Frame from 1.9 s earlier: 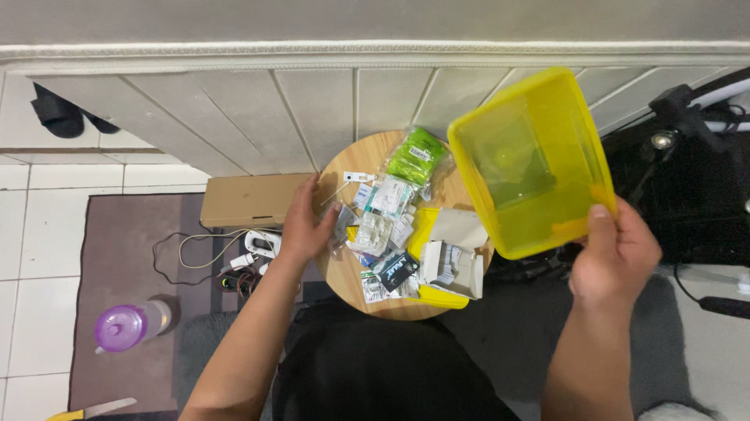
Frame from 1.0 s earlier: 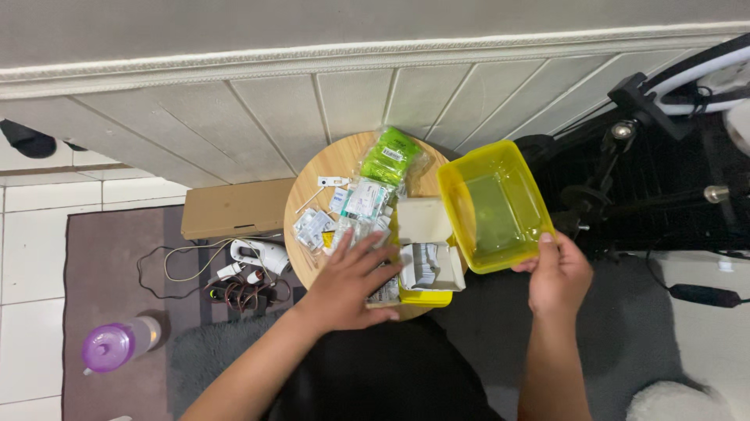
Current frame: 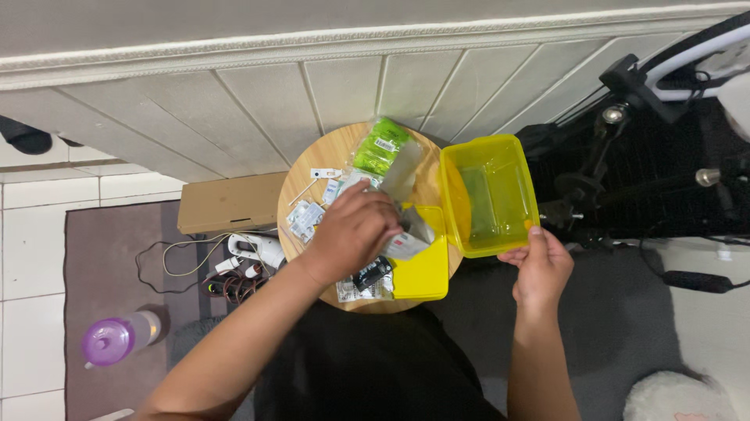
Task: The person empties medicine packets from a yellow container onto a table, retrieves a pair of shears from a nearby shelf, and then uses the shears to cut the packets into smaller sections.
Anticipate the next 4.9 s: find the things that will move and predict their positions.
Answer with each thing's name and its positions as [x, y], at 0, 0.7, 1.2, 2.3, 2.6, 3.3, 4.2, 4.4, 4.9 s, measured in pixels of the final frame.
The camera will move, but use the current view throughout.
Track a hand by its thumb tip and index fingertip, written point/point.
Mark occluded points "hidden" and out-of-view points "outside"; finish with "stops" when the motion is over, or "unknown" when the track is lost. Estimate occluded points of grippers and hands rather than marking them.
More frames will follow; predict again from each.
small open white cardboard box: [404, 228] [370, 243] [343, 238] [253, 223] [263, 230] [222, 207] [298, 155] stops
left hand: [399, 231]/[392, 226] [353, 289]/[333, 289] [301, 237]/[319, 201] [241, 231]/[252, 221] [250, 229]/[261, 219] [220, 215]/[235, 207] [266, 184]/[270, 180] [236, 212]/[271, 210] [223, 226]/[253, 223]
right hand: [538, 226]/[520, 224] [448, 264]/[431, 223] [379, 267]/[385, 200] [379, 300]/[371, 269] [399, 290]/[384, 254] [303, 216]/[306, 188] [398, 275]/[401, 259] [425, 280]/[426, 268] [431, 276]/[437, 266]

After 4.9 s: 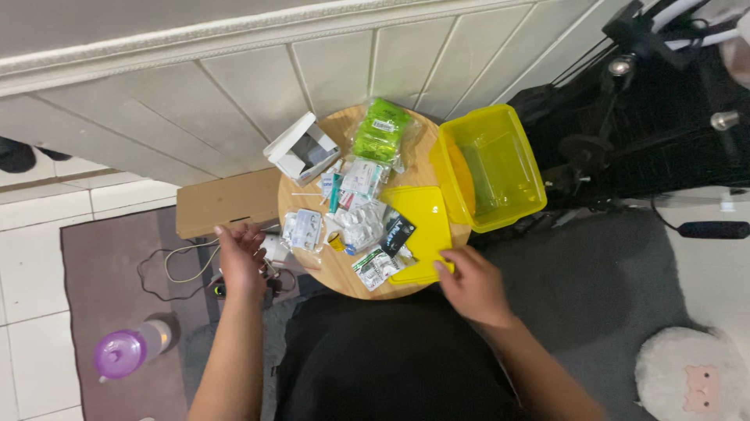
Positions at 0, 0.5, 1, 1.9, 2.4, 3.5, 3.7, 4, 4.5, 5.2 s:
black and blue medicine sleeve: [396, 234] [410, 227] [420, 253] [381, 253] [378, 241] [344, 220] [352, 233] [349, 233] [416, 271] [370, 242]
blue and white blister strip: hidden hidden hidden hidden hidden [428, 233] [431, 226] [446, 248] [445, 302] [436, 277]
left hand: [218, 229]/[248, 223] [276, 263]/[260, 246] [315, 259]/[278, 224] [353, 236]/[401, 231] [356, 210]/[397, 223] [306, 197]/[341, 191] [325, 211]/[351, 204] [338, 231]/[339, 221] [381, 288]/[376, 269] [362, 246]/[371, 227]
right hand: [436, 264]/[441, 253] [413, 240]/[428, 235] [444, 249]/[441, 236] [392, 287]/[405, 230] [399, 263]/[399, 231] [458, 233]/[449, 228] [455, 238]/[451, 218] [468, 240]/[456, 223] [442, 271]/[438, 279] [438, 292]/[439, 304]

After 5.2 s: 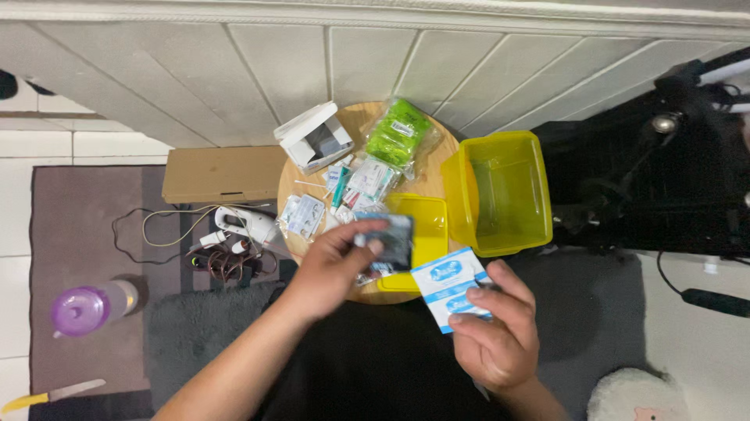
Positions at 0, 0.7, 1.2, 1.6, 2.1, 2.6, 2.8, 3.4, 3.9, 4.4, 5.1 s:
black and blue medicine sleeve: [387, 242] [394, 303] [399, 248] [406, 249] [399, 243] [397, 250] [394, 301] [396, 302] [393, 302] [398, 294] [389, 274]
blue and white blister strip: [454, 289] [428, 284] [415, 286] [405, 284] [399, 271] [408, 276] [399, 272] [400, 260] [395, 253] [402, 247] [381, 223]
small blue and white blister piece: hidden hidden hidden hidden hidden hidden hidden hidden [435, 312] [435, 301] [460, 349]
left hand: [378, 245]/[389, 227] [408, 279]/[404, 286] [408, 275]/[401, 275] [411, 274]/[408, 270] [406, 254]/[404, 262] [408, 262]/[405, 267] [405, 252]/[398, 264] [405, 257]/[402, 268] [400, 251]/[389, 270] [403, 262]/[398, 270] [388, 236]/[389, 252]
right hand: [452, 304]/[454, 317] [474, 289]/[472, 265] [431, 278]/[430, 261] [419, 279]/[420, 269] [413, 267]/[420, 262] [413, 275]/[417, 272] [407, 273]/[416, 270] [408, 269]/[413, 267] [407, 275]/[412, 270] [410, 277]/[412, 271] [422, 303]/[432, 293]

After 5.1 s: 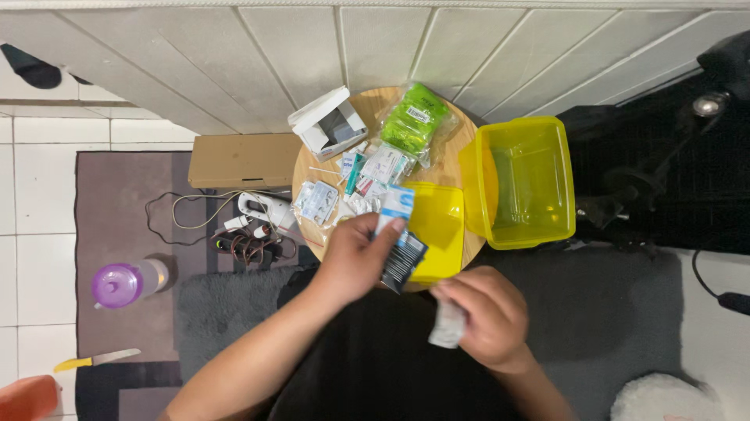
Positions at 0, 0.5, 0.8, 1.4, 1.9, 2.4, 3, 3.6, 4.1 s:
black and blue medicine sleeve: [401, 262] [360, 262] [381, 285] [346, 270] [358, 250] [368, 269] [371, 256] [430, 250] [437, 229]
blue and white blister strip: [395, 210] [358, 226] [398, 258] [450, 279] [455, 278] [462, 278] [464, 277] [465, 277] [454, 276]
small blue and white blister piece: [448, 324] [447, 249] [445, 230] stops
silver foil pill strip with green stripe: hidden [398, 256] [398, 256] [398, 256] [409, 251] [420, 265] [334, 261] [371, 264] [380, 226]
left hand: [401, 225]/[402, 241] [348, 232]/[349, 249] [384, 267]/[379, 273] [339, 276]/[334, 243] [348, 266]/[343, 233] [385, 289]/[374, 253] [322, 258]/[344, 243] [365, 250]/[383, 245] [374, 213]/[396, 214]
right hand: [432, 292]/[442, 282] [448, 257]/[456, 243] [435, 272]/[452, 247] [441, 270]/[437, 263] [437, 248]/[431, 236] [448, 262]/[449, 252] [375, 283]/[388, 243] [442, 276]/[457, 259] [454, 251]/[447, 236]

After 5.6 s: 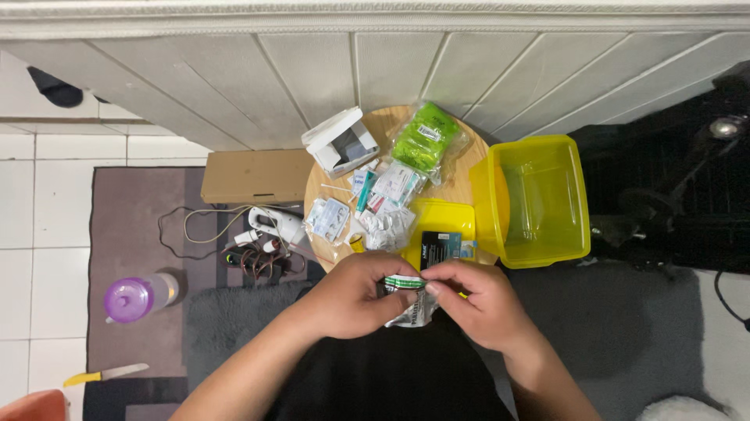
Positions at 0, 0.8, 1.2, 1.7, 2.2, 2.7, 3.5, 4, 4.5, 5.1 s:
silver foil pill strip with green stripe: [410, 301] [408, 330] [421, 303] [409, 276] [421, 272] [436, 262] [391, 159] [391, 159] hidden hidden
left hand: [410, 299]/[412, 291] [414, 302]/[414, 315] [424, 296]/[421, 295] [416, 284]/[416, 267] [427, 281]/[431, 264] [419, 290]/[420, 278] [282, 319]/[257, 279] [209, 402]/[175, 399] outside outside
right hand: [432, 291]/[424, 275] [420, 316]/[429, 309] [439, 274]/[438, 287] [437, 272]/[432, 271] [443, 284]/[441, 275] [445, 289]/[439, 277] [308, 303]/[317, 257] [203, 404]/[201, 351] unknown

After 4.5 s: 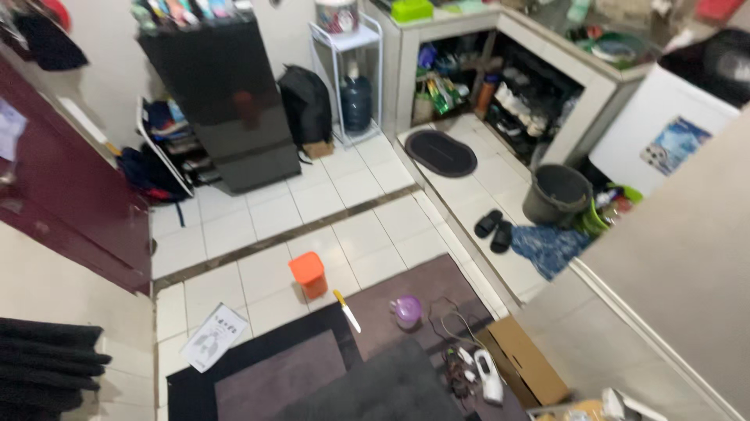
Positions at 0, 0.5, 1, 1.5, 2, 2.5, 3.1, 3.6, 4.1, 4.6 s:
yellow-handled scissors: hidden hidden hidden hidden hidden hidden outside outside outside [183, 1]
left hand: [282, 409]/[263, 389] [234, 373]/[215, 367] [188, 263]/[180, 259] [122, 153]/[118, 157] [127, 25]/[127, 20] outside outside outside outside [123, 2]/outside

